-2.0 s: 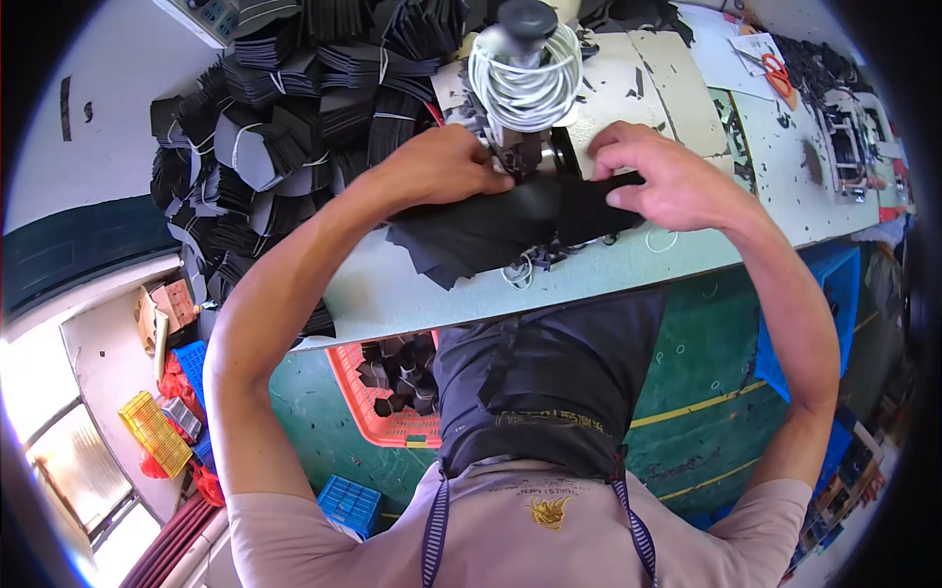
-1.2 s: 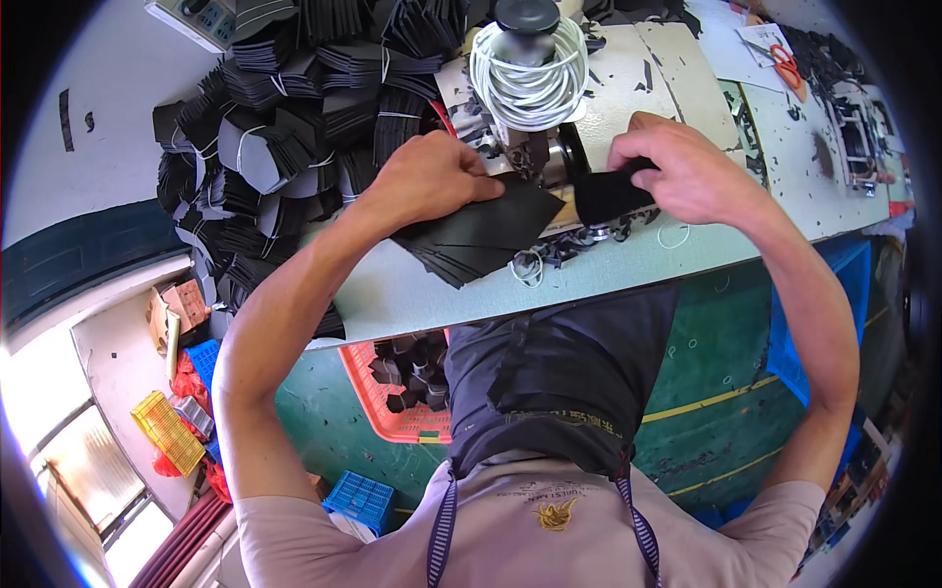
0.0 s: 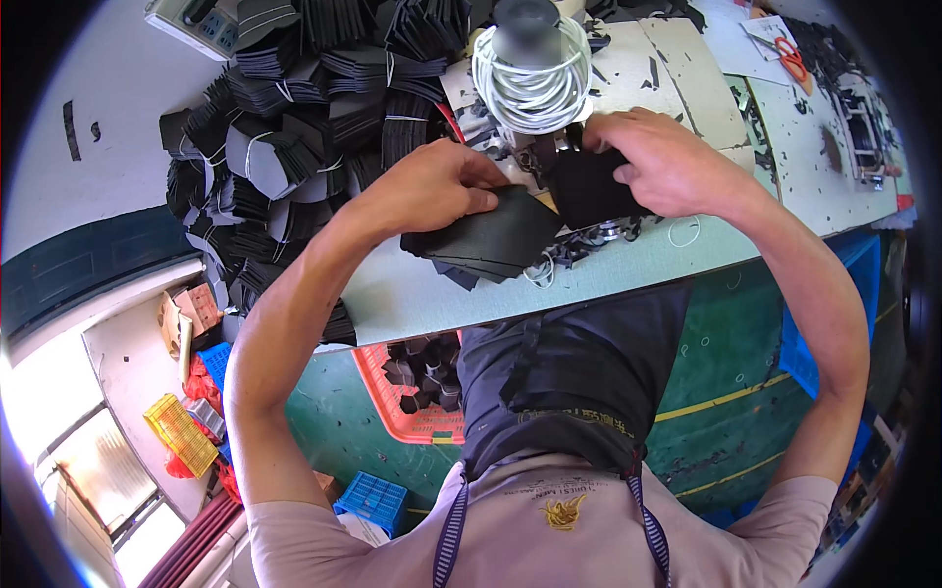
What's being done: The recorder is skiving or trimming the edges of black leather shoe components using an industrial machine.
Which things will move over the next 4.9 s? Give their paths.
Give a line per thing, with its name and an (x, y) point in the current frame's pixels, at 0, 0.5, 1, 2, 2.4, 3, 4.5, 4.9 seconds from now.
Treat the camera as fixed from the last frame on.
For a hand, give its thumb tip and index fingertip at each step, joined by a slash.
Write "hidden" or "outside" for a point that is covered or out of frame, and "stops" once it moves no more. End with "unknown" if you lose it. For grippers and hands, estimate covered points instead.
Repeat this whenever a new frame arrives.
stack of black leather pieces: (592, 187) (601, 185) (609, 186) (613, 240) (683, 262) (709, 244) (747, 209) (747, 209)
stack of black leather pieces: hidden hidden hidden (442, 220) (442, 220) (442, 220) (457, 312) (529, 412)
left hand: (498, 200)/(492, 183) (499, 205)/(499, 190) (488, 219)/(493, 203) (543, 243)/(543, 213) (599, 341)/(635, 352) (520, 281)/(515, 280) (431, 315)/(414, 290) (464, 393)/(487, 294)
right hand: (631, 174)/(601, 151) (648, 168)/(608, 145) (649, 191)/(618, 154) (673, 248)/(638, 224) (677, 343)/(666, 337) (732, 266)/(732, 236) (460, 324)/(467, 288) (507, 410)/(472, 373)

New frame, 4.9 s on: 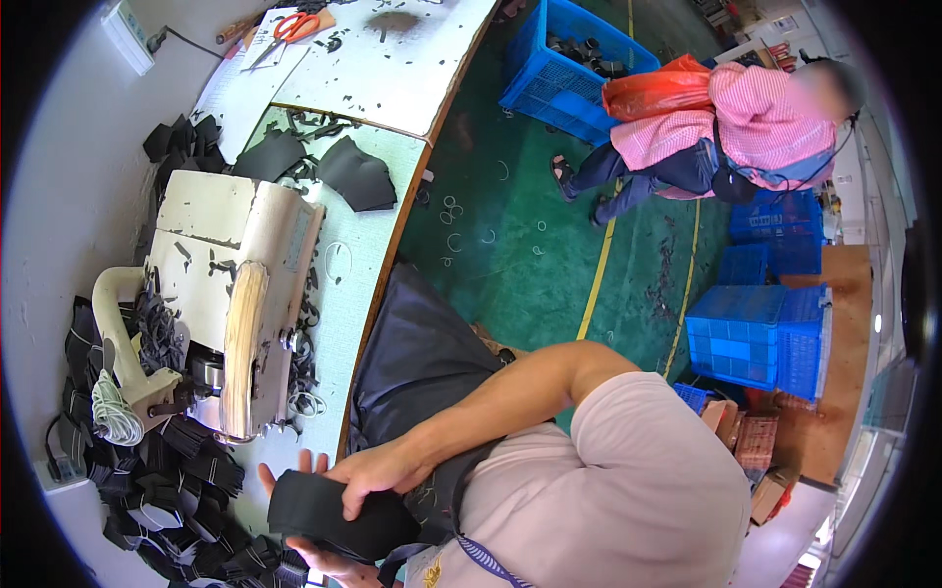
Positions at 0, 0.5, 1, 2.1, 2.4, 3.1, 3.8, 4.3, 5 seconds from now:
stack of black leather pieces: (336, 514) (299, 513) (247, 466) (236, 425) (232, 422) (234, 409) (238, 405) (233, 404) (239, 394)
left hand: (286, 543)/(267, 473) (257, 544)/(228, 490) (233, 442)/(231, 419) (219, 408)/(221, 404) (220, 408)/(223, 403) (223, 405)/(222, 403) (225, 409)/(220, 401) (215, 408)/(220, 402) (224, 397)/(224, 399)
right hand: (349, 516)/(320, 514) (298, 510)/(286, 496) (277, 447)/(266, 425) (264, 395)/(259, 379) (264, 395)/(260, 376) (261, 388)/(256, 362) (268, 385)/(262, 361) (273, 382)/(265, 355) (273, 381)/(267, 354)

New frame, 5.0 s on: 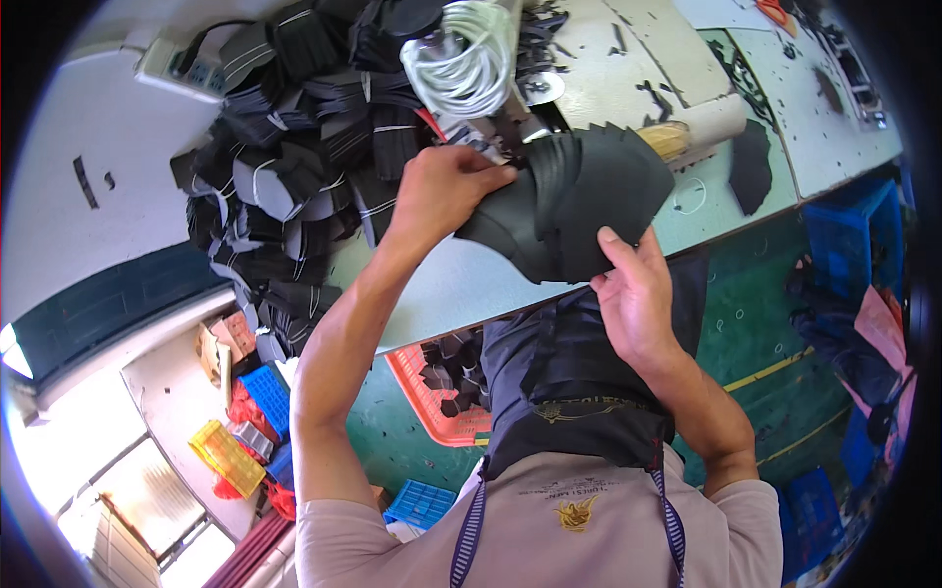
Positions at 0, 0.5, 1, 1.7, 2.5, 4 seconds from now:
stack of black leather pieces: (571, 203) (581, 200) (538, 272) (511, 390) (507, 232) (532, 223)
left hand: (506, 174)/(492, 173) (506, 175)/(496, 168) (536, 303)/(527, 250) (482, 384)/(478, 344) (497, 181)/(493, 177) (486, 186)/(483, 175)
right hand: (606, 229)/(606, 197) (606, 230)/(609, 195) (559, 309)/(584, 244) (535, 399)/(521, 367) (530, 226)/(508, 221) (549, 239)/(550, 208)

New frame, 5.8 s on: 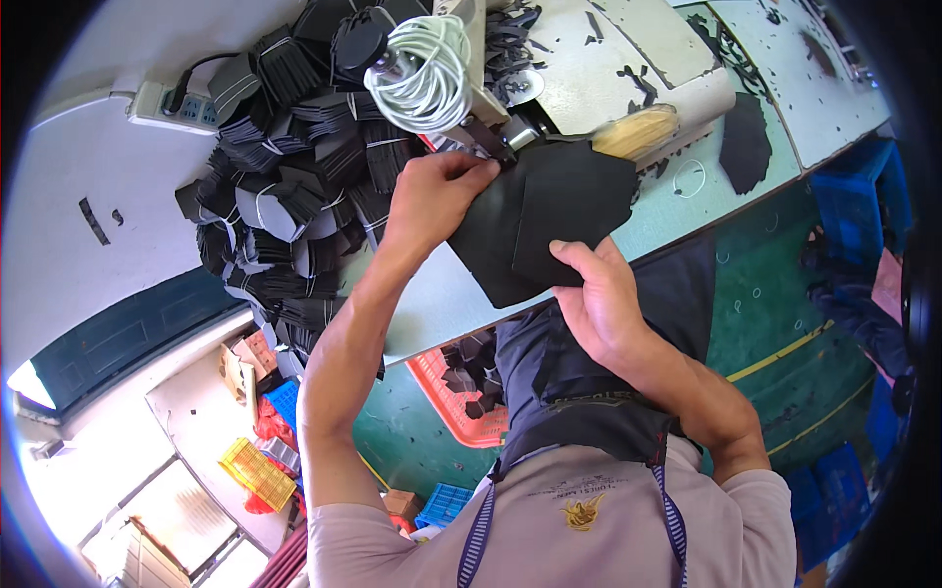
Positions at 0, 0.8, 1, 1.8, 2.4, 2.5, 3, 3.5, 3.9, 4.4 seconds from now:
stack of black leather pieces: (542, 220) (545, 216) (550, 222) (553, 218) (543, 402) (539, 400) (530, 395) (458, 249) (462, 236) (462, 236)
left hand: (486, 177)/(477, 169) (484, 185)/(485, 173) (485, 189)/(482, 183) (494, 170)/(482, 176) (526, 415)/(542, 368) (523, 411)/(534, 367) (511, 381)/(521, 341) (474, 217)/(474, 218) (478, 198)/(484, 192) (479, 194)/(480, 193)
right hand: (558, 246)/(556, 210) (562, 246)/(560, 209) (565, 255)/(558, 217) (564, 250)/(558, 219) (567, 415)/(545, 384) (554, 410)/(542, 381) (539, 384)/(535, 354) (562, 186)/(569, 180) (587, 155)/(550, 110) (591, 152)/(561, 132)

